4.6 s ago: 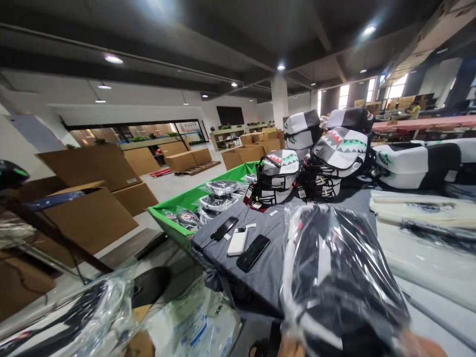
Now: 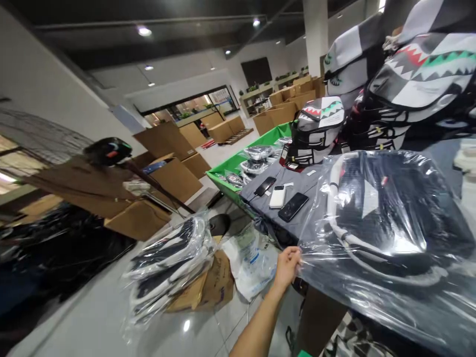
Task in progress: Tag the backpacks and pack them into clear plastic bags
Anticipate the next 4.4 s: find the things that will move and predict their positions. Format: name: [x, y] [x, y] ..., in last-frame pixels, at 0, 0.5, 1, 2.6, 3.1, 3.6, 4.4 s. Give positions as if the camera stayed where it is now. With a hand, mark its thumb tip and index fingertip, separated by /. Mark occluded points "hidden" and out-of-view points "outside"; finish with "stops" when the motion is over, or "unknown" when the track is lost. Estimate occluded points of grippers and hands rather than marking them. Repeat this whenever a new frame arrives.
backpack in clear plastic bag: [390, 218] [389, 221] [391, 219] [394, 213] [383, 209] stops
left hand: [305, 252]/[304, 253] [299, 268]/[307, 268] [295, 235]/[303, 243] [372, 250]/[366, 256] [378, 251]/[366, 257] [379, 251]/[366, 257] [370, 251]/[366, 256]

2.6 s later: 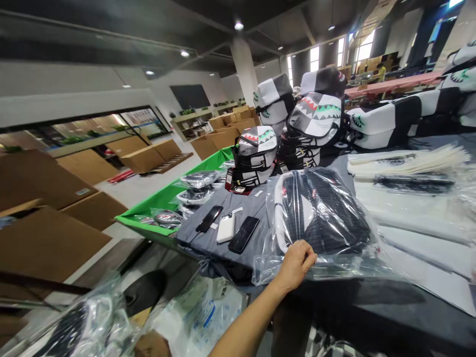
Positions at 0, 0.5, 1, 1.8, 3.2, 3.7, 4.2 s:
strip of clear tape: hidden hidden outside [343, 229] hidden hidden hidden
left hand: [315, 254]/[312, 261] [318, 253]/[312, 262] [318, 253]/[312, 262] [313, 255]/[312, 261] [291, 253]/[289, 259] [291, 252]/[291, 258] [292, 253]/[293, 253]

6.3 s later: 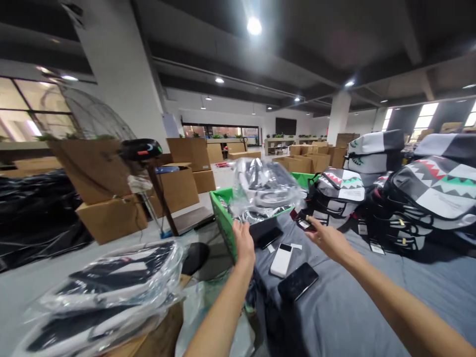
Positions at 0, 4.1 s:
backpack in clear plastic bag: [264, 188] [270, 230]
black and white shark-teeth backpack: [439, 188] outside
left hand: [260, 224]/[260, 214] outside/[463, 317]
right hand: [310, 238]/[309, 227] outside

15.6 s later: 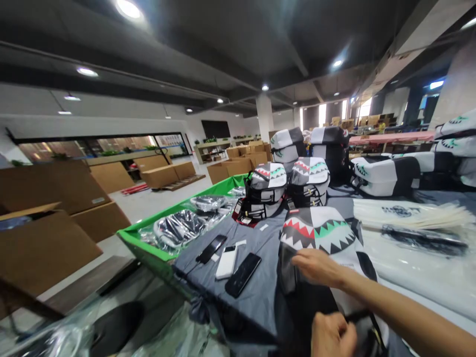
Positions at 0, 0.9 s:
black and white shark-teeth backpack: [327, 268] [337, 288]
left hand: [350, 327]/[348, 341] outside
right hand: [301, 265]/[298, 270] [370, 250]/[366, 253]

